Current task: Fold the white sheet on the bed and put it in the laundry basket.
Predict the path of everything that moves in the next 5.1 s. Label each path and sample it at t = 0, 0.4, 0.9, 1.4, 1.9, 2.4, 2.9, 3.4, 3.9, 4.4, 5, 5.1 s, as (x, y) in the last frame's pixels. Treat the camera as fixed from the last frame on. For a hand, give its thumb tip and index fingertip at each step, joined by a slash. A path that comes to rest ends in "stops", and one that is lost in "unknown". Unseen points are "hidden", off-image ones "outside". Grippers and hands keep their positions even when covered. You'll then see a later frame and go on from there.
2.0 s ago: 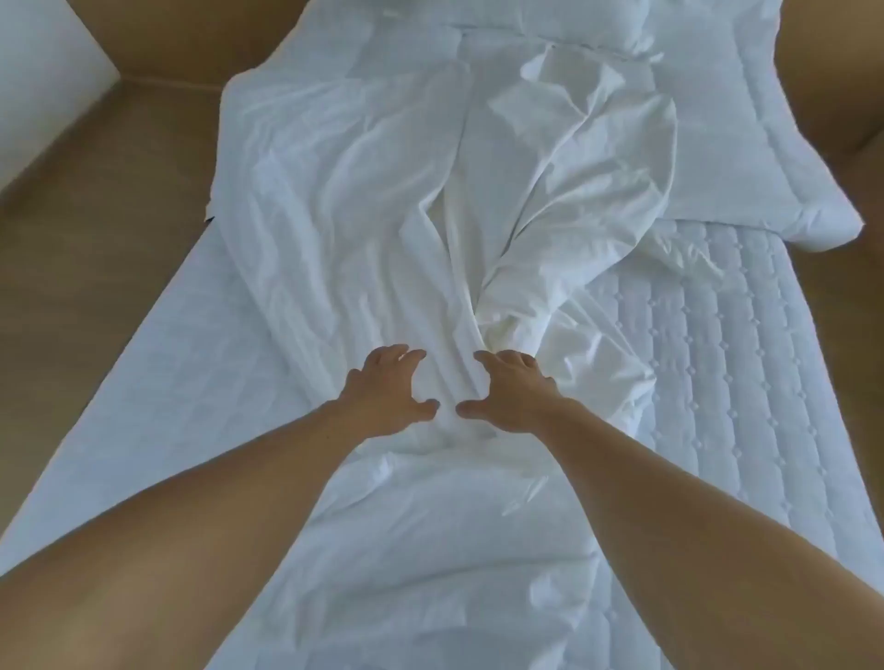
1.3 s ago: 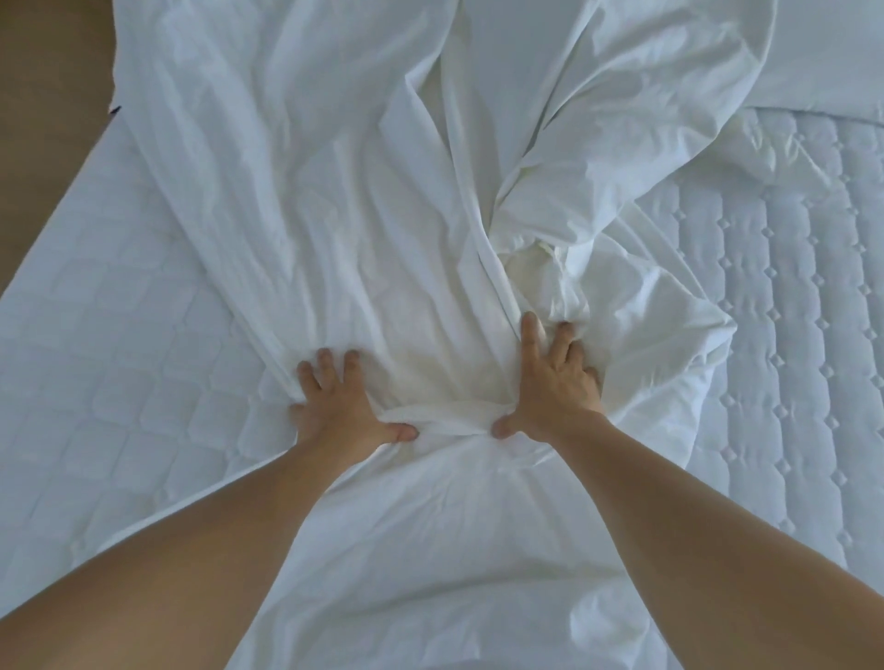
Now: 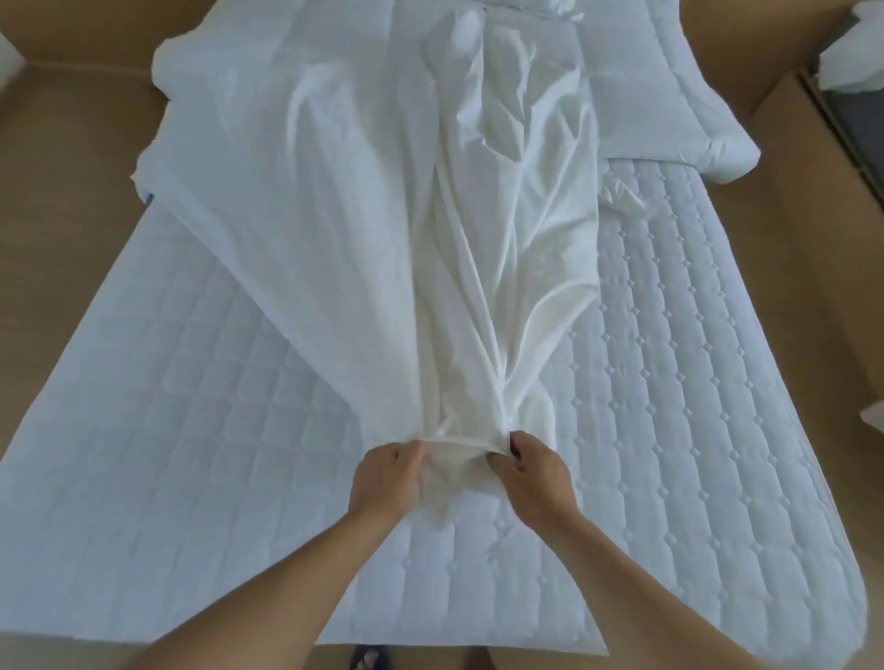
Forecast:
white bed sheet: (407, 263) (394, 295) (406, 291) (408, 271) (394, 272) (397, 250) (403, 368) (381, 417) (370, 407) (358, 390) (377, 329) (378, 328)
left hand: (418, 442)/(412, 484) (397, 464)/(383, 456) (424, 467)/(390, 434) (377, 325)/(307, 315) (340, 313)/(321, 321) (361, 264)/(349, 261) (379, 341)/(375, 385) (393, 597)/(384, 628) (412, 510)/(391, 465) (409, 511)/(395, 469) (353, 345)/(285, 337) (353, 342)/(279, 340)
right hand: (497, 457)/(517, 472) (448, 494)/(483, 428) (449, 471)/(466, 421) (446, 318)/(492, 269) (462, 306)/(504, 260) (449, 261)/(456, 264) (466, 346)/(484, 366) (481, 566)/(492, 603) (434, 519)/(459, 465) (435, 516)/(453, 476) (429, 336)/(473, 284) (434, 331)/(479, 274)

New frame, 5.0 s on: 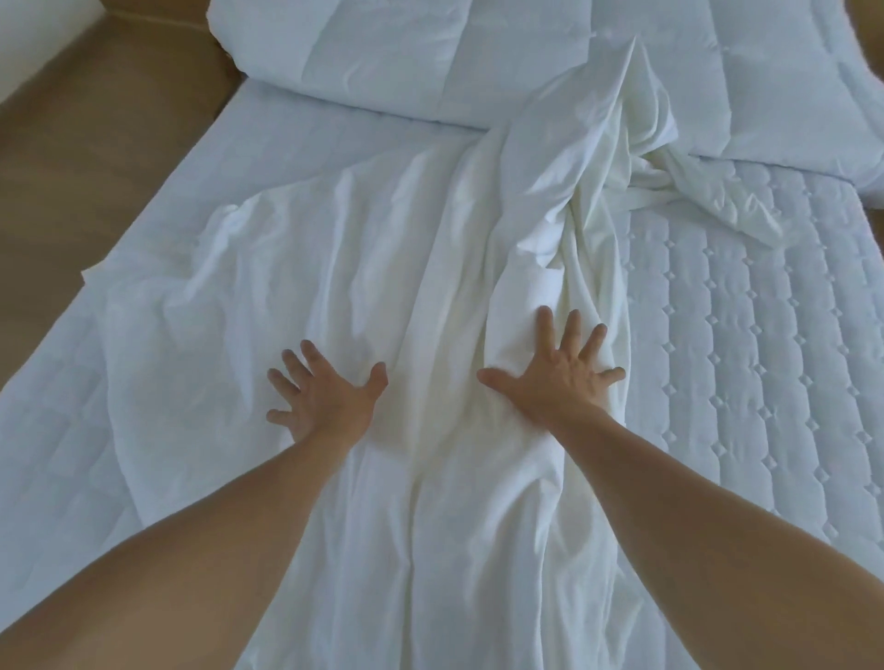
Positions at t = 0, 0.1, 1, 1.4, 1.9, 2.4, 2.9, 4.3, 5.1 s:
white bed sheet: (414, 352) (416, 349) (446, 384) outside outside (474, 565) (487, 546) (540, 487) (555, 410)
left hand: (381, 366)/(299, 344) (382, 360)/(293, 345) (384, 301)/(370, 302) (373, 666)/outside outside (424, 609)/(349, 546) (450, 595)/(376, 534) (521, 482)/(497, 486) (586, 294)/(527, 263)
right hand: (480, 371)/(549, 308) (488, 362)/(557, 295) (497, 335)/(499, 324) outside outside (469, 645)/(544, 566) (487, 637)/(585, 528) (575, 472)/(598, 461) (587, 315)/(654, 292)

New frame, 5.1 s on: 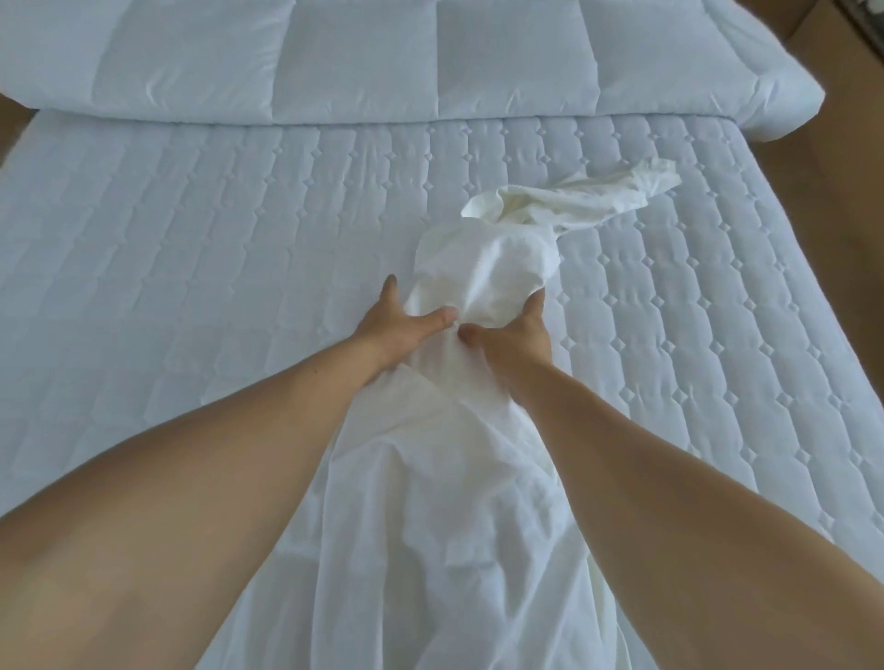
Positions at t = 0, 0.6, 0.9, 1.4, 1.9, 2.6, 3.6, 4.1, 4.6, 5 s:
white bed sheet: (449, 449) (429, 495) outside outside outside outside outside outside outside outside
left hand: (456, 307)/(394, 278) (372, 68)/(254, 147) unknown
right hand: (465, 329)/(538, 284) (527, 73)/(546, 105) unknown

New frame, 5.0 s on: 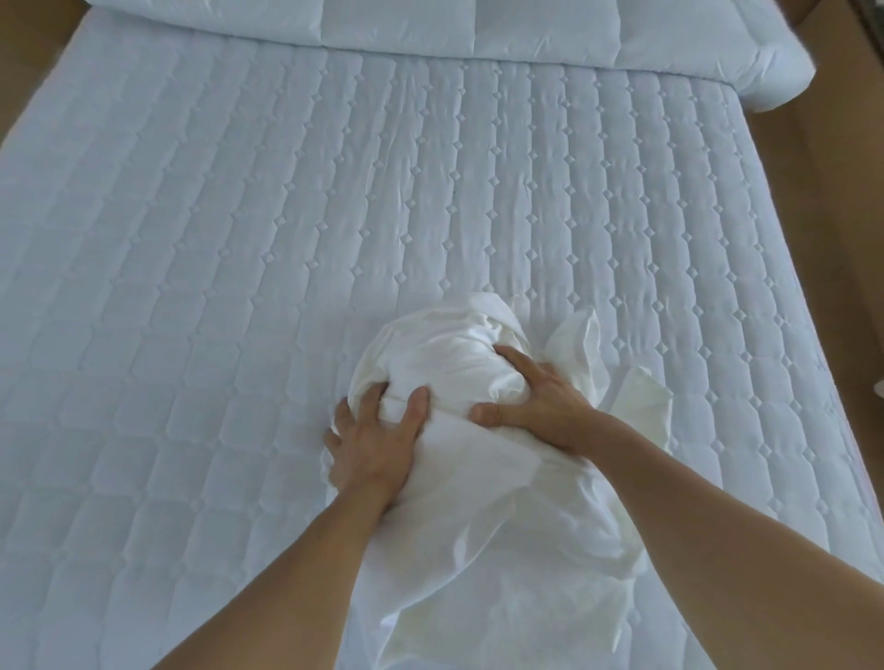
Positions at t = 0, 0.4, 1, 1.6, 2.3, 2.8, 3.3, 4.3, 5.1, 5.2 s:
white bed sheet: (483, 477) (485, 411) (500, 488) (496, 491) (496, 489) (486, 477) (486, 489) (342, 635) hidden hidden
left hand: (425, 391)/(383, 380) (426, 329)/(404, 307) (562, 410)/(538, 393) (510, 348)/(494, 341) (523, 401)/(503, 343) (524, 395)/(472, 348) (512, 410)/(473, 359) (317, 502)/(243, 250) unknown
right hand: (465, 411)/(492, 340) (496, 409)/(545, 287) (565, 510)/(611, 447) (522, 444)/(591, 364) (510, 432)/(577, 376) (519, 441)/(583, 380) (518, 451)/(566, 381) (408, 551)/(450, 257) unknown

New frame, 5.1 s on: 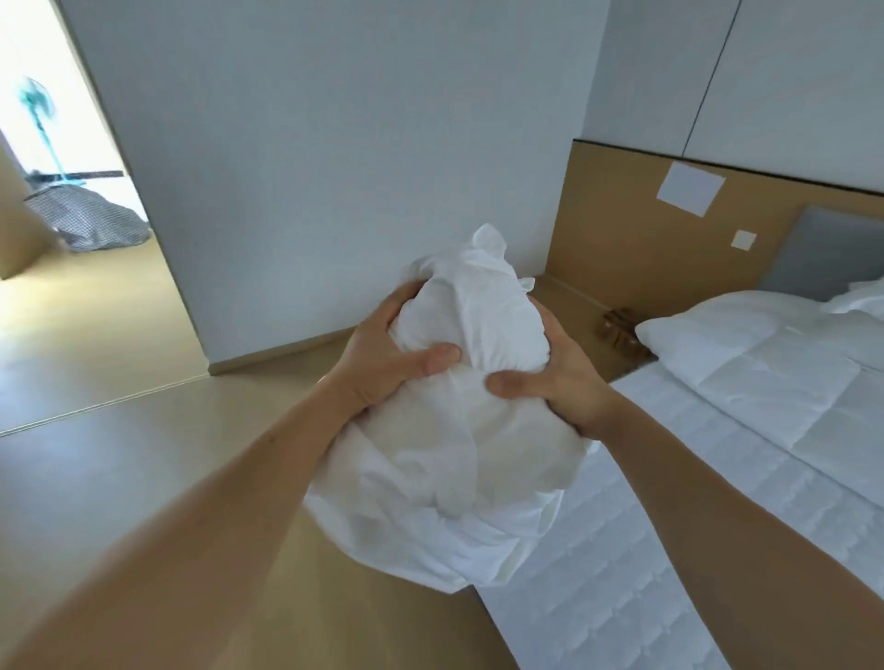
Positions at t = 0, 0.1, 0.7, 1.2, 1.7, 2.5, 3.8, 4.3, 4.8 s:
white bed sheet: (449, 421) (394, 406) (234, 275) (15, 255) outside outside outside outside outside
left hand: (457, 356)/(436, 278) (396, 338)/(371, 261) (215, 222)/(172, 166) outside outside outside outside outside outside
right hand: (485, 386)/(510, 292) (428, 369)/(448, 274) (248, 242)/(248, 177) (30, 218)/(19, 161) outside outside outside outside outside

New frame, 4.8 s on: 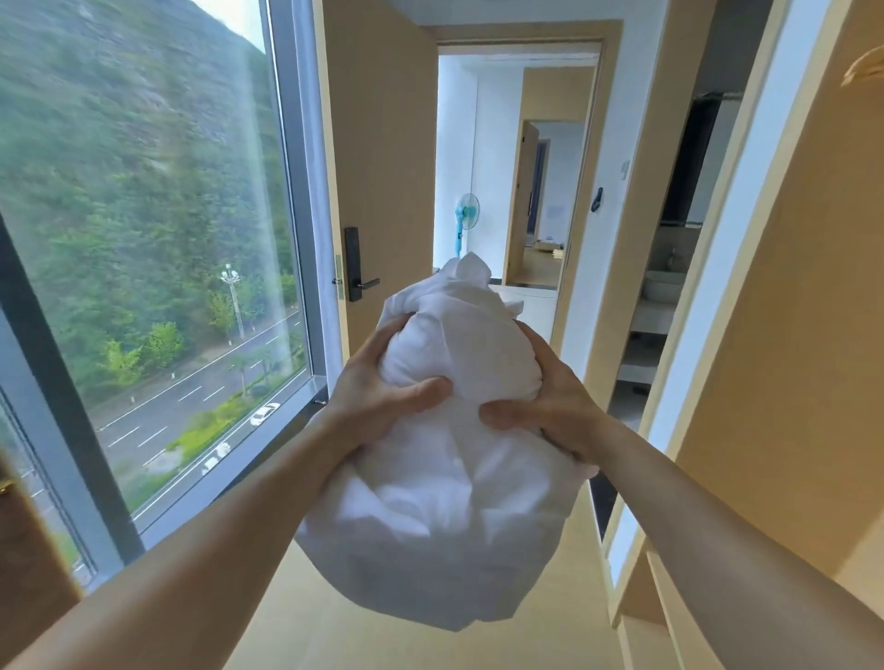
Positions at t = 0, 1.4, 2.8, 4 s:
white bed sheet: (446, 449) (475, 257) (464, 244) (487, 307)
left hand: (447, 383)/(428, 311) (476, 238)/(466, 223) (465, 236)/(460, 225) (486, 303)/(482, 300)
right hand: (481, 417)/(496, 320) (485, 247)/(489, 224) (469, 240)/(474, 232) (492, 304)/(490, 305)

